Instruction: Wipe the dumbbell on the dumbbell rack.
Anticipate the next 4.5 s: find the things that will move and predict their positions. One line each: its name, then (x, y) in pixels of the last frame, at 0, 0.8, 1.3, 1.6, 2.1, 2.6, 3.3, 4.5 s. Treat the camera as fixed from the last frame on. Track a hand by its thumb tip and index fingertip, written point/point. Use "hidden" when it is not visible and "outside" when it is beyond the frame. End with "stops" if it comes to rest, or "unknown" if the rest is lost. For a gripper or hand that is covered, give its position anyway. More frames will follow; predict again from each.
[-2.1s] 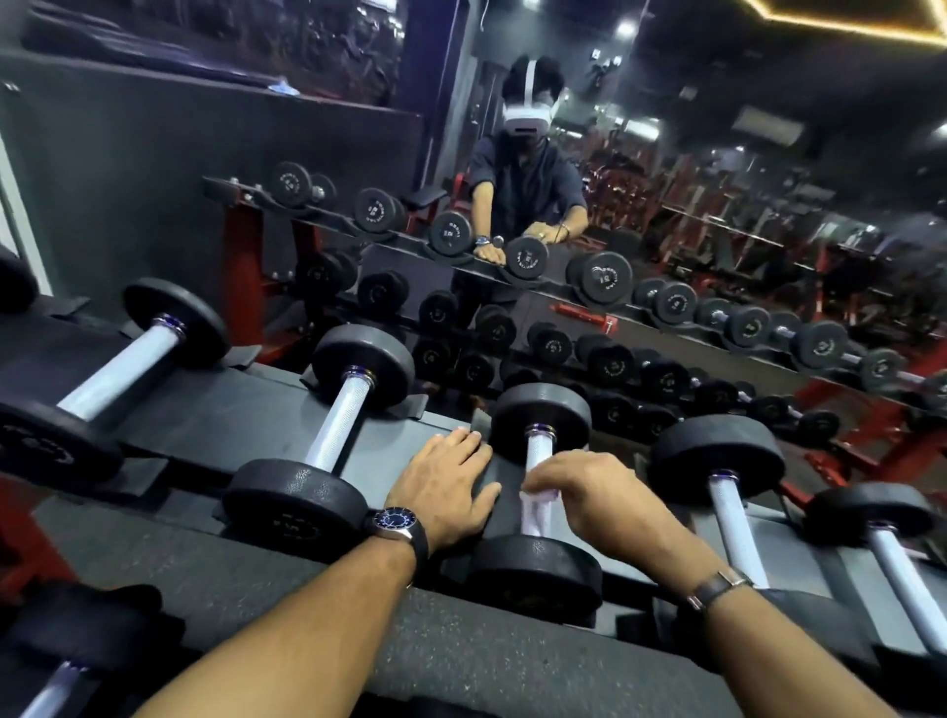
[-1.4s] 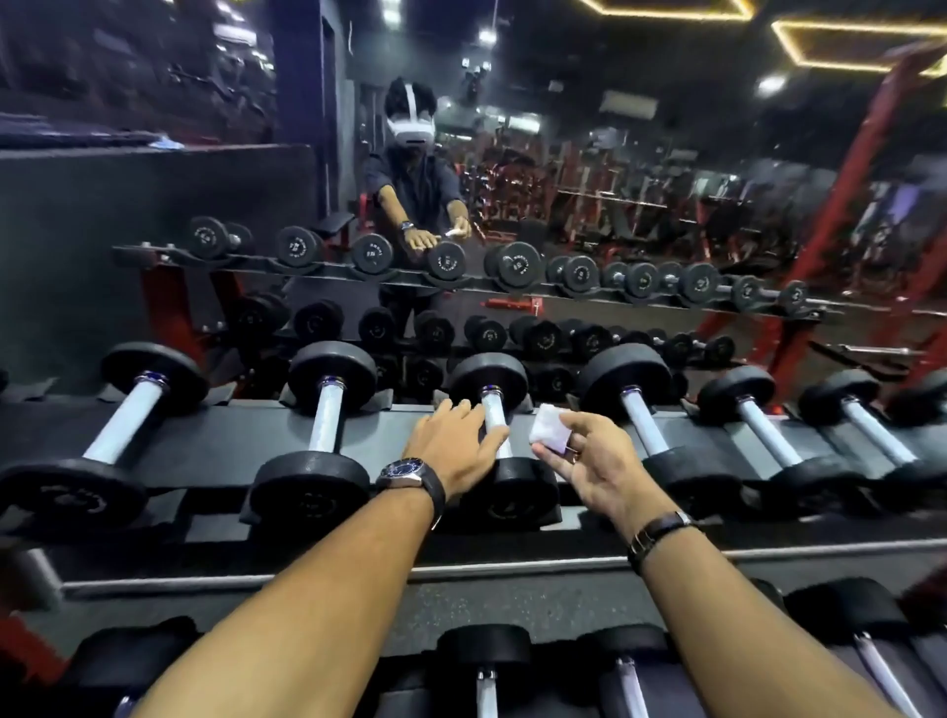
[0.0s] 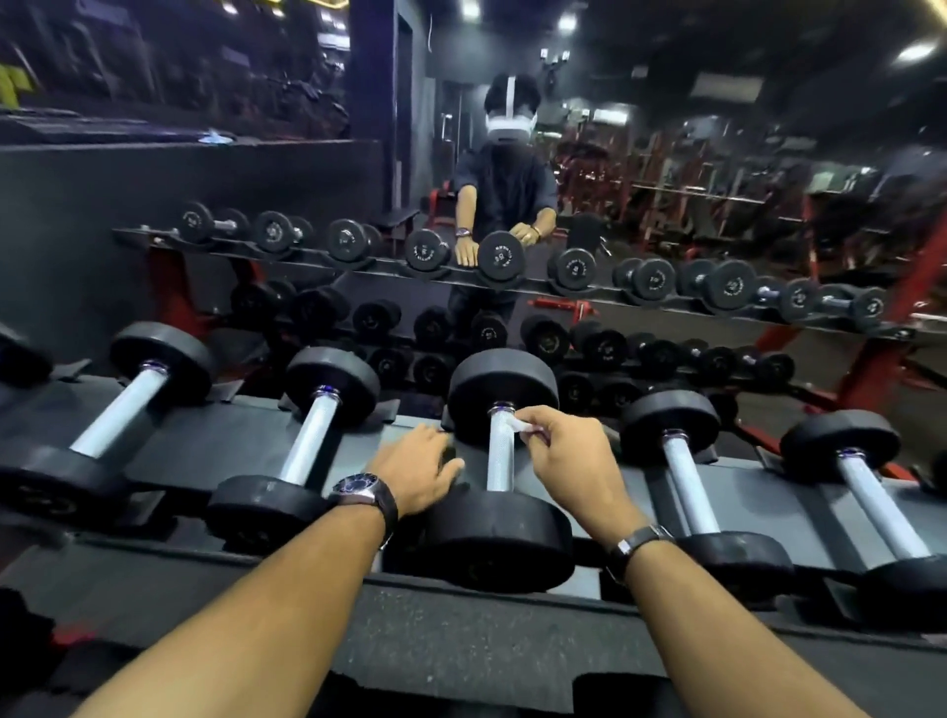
small white wipe: (521, 425) (485, 440) (489, 432) (483, 441) (482, 452) (491, 480) (499, 417) (528, 439)
right hand: (532, 434)/(512, 419) (511, 449)/(487, 440) (529, 435)/(495, 429) (517, 441)/(488, 436) (514, 450)/(486, 450) (511, 472)/(487, 476) (513, 421)/(488, 418) (532, 442)/(521, 424)

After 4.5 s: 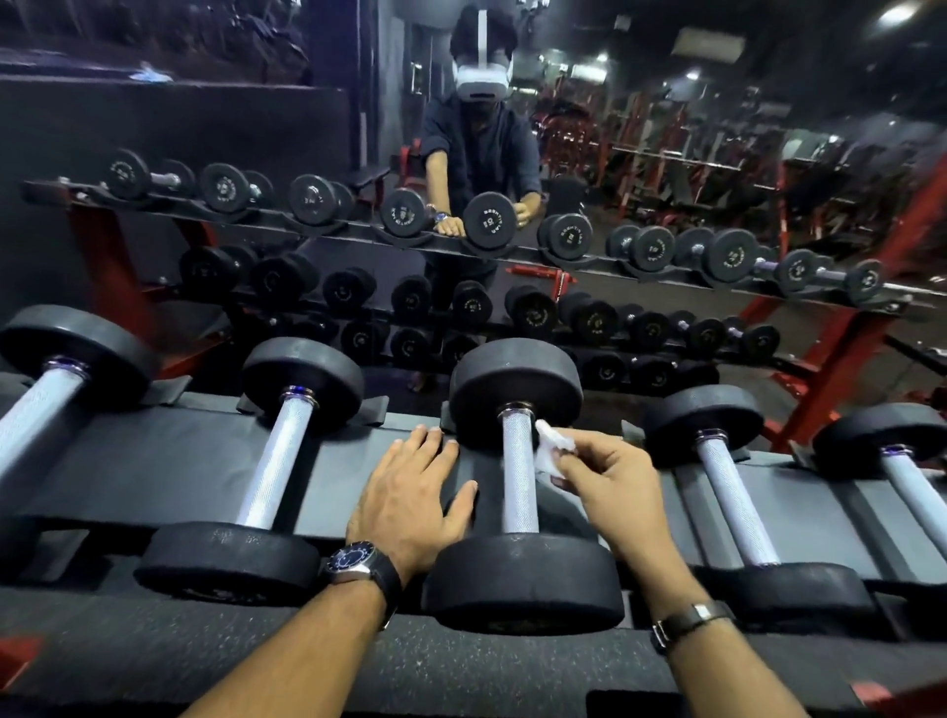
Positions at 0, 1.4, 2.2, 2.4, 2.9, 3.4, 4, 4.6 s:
small white wipe: (552, 450) (541, 468) (539, 500) (544, 506) (537, 442) (553, 524) (543, 455) (542, 457)
right hand: (556, 453)/(544, 432) (543, 469)/(535, 468) (542, 520)/(549, 516) (549, 521)/(552, 516) (538, 452)/(532, 452) (551, 543)/(557, 536) (528, 469)/(512, 450) (530, 475)/(510, 451)

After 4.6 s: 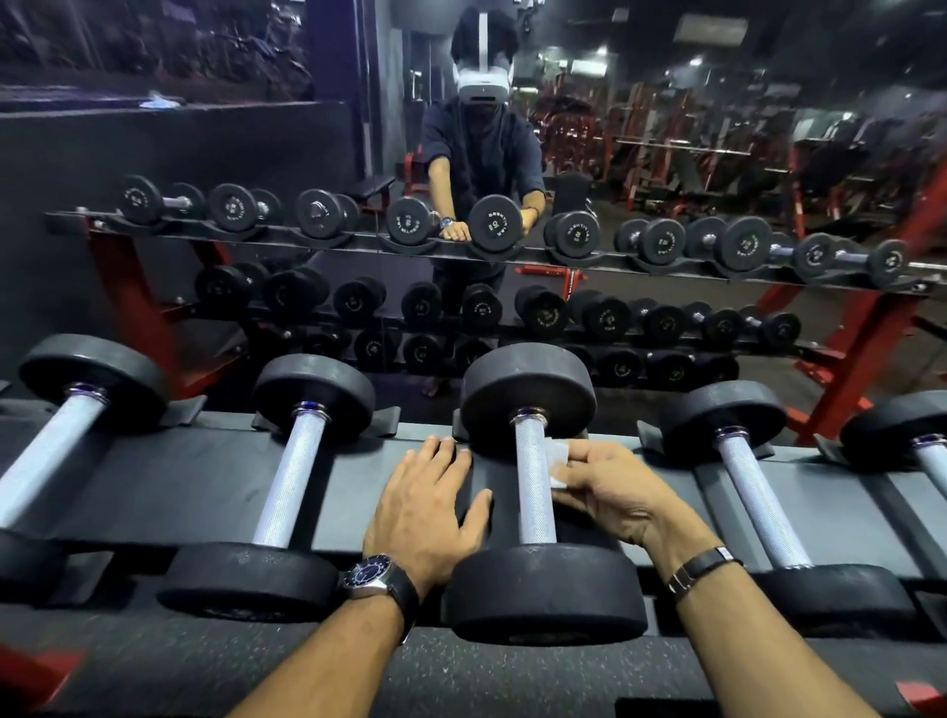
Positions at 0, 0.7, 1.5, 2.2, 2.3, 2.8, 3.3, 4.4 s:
small white wipe: (556, 462) (514, 485) (550, 459) (564, 437) (524, 420) hidden hidden hidden
right hand: (545, 481)/(524, 458) (531, 506)/(508, 486) (538, 486)/(518, 464) (577, 435)/(553, 437) (550, 431)/(527, 427) (515, 453)/(524, 460) (512, 476)/(534, 483) (521, 470)/(545, 479)

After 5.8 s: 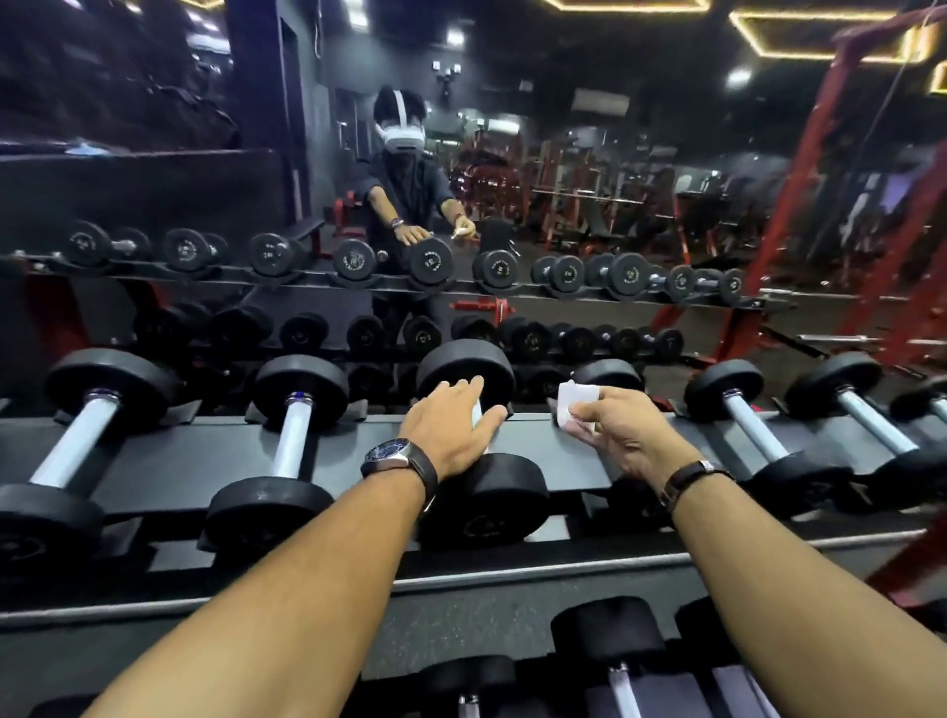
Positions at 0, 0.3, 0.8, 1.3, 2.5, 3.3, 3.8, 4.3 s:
small white wipe: (576, 404) (649, 393) (672, 399) (650, 401) (629, 434) (646, 442) (617, 402) (652, 460)
left hand: (498, 406)/(479, 384) (594, 396)/(560, 365) (619, 432)/(587, 414) (612, 434)/(577, 427) (589, 450)/(568, 428) stops
right hand: (571, 418)/(565, 401) (654, 402)/(643, 397) (677, 405)/(670, 402) (656, 402)/(643, 395) (652, 424)/(626, 431) (666, 433)/(643, 447) (629, 406)/(610, 404) (668, 458)/(650, 461)

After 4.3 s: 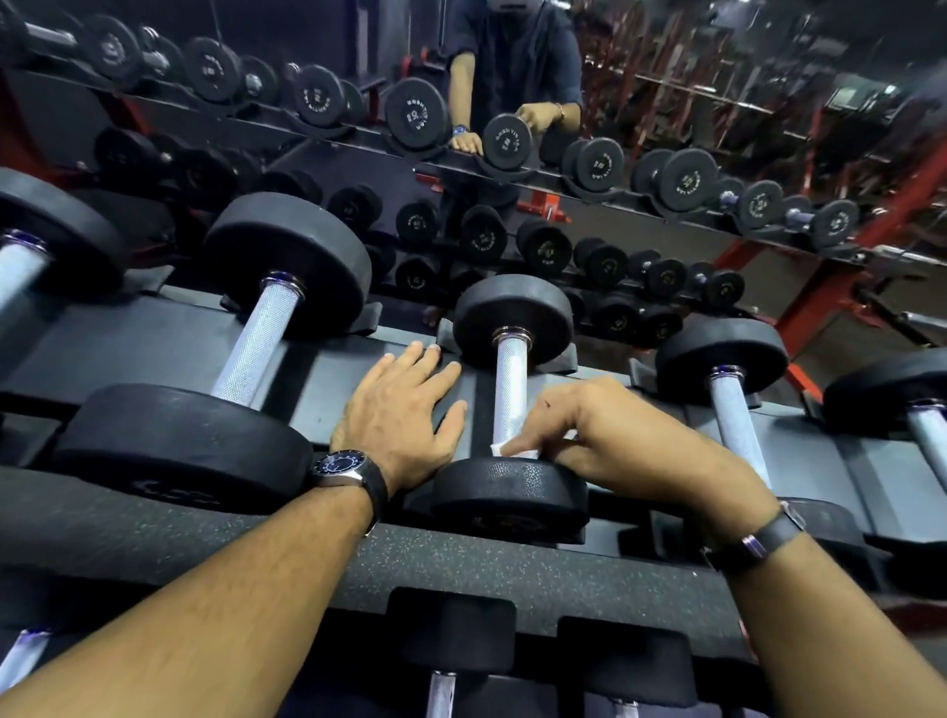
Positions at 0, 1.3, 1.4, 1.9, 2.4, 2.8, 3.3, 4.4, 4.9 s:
small white wipe: (511, 450) (529, 374) (532, 381) (534, 418) (536, 390) (543, 387) (495, 394) (527, 430) (538, 433)
right hand: (542, 452)/(504, 451) (534, 391)/(526, 370) (534, 396)/(526, 376) (532, 439)/(539, 438) (533, 410)/(531, 396) (536, 403)/(534, 382) (509, 409)/(490, 392) (525, 460)/(494, 441) (551, 454)/(521, 445)

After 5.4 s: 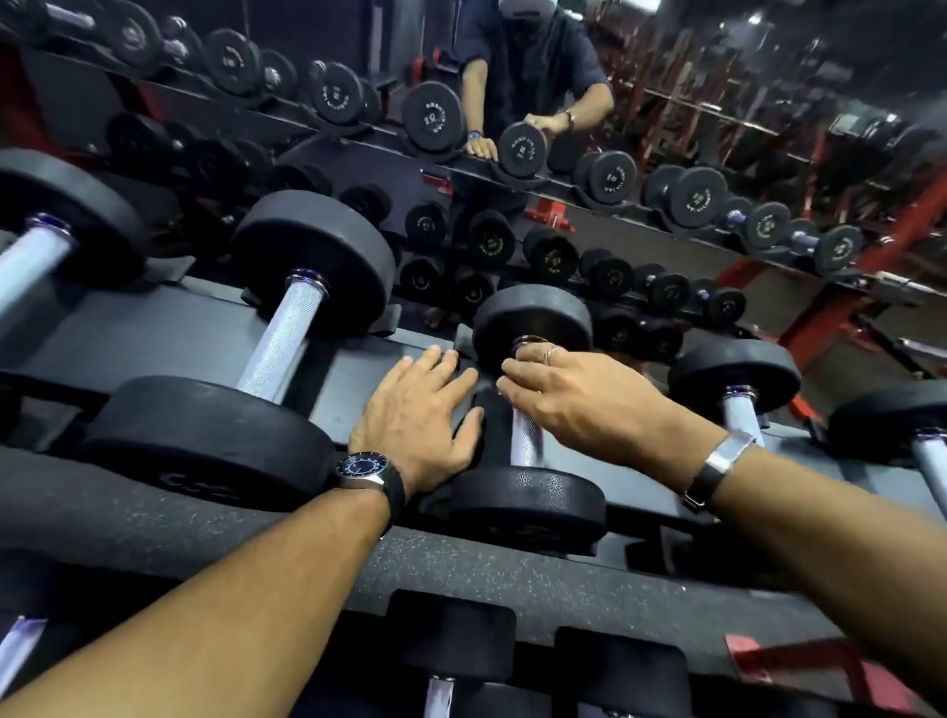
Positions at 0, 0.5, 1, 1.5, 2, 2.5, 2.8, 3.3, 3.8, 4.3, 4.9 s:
small white wipe: hidden hidden hidden hidden hidden (602, 403) (648, 409) (852, 457) (798, 419) (755, 417) (751, 437)
left hand: (473, 412)/(463, 380) (474, 410)/(461, 379) (474, 409)/(463, 375) (472, 412)/(459, 380) (473, 410)/(462, 377) (482, 400)/(479, 361) (525, 394)/(502, 342) (696, 460)/(689, 399) (710, 467)/(660, 418) (684, 463)/(658, 426) (699, 463)/(671, 415)
right hand: (529, 391)/(523, 389) (505, 407)/(514, 412) (506, 420)/(509, 423) (512, 438)/(503, 443) (541, 417)/(517, 445) (616, 419)/(595, 390) (624, 408)/(628, 390) (850, 459)/(843, 446) (802, 423)/(786, 413) (779, 440)/(752, 412) (790, 440)/(746, 432)

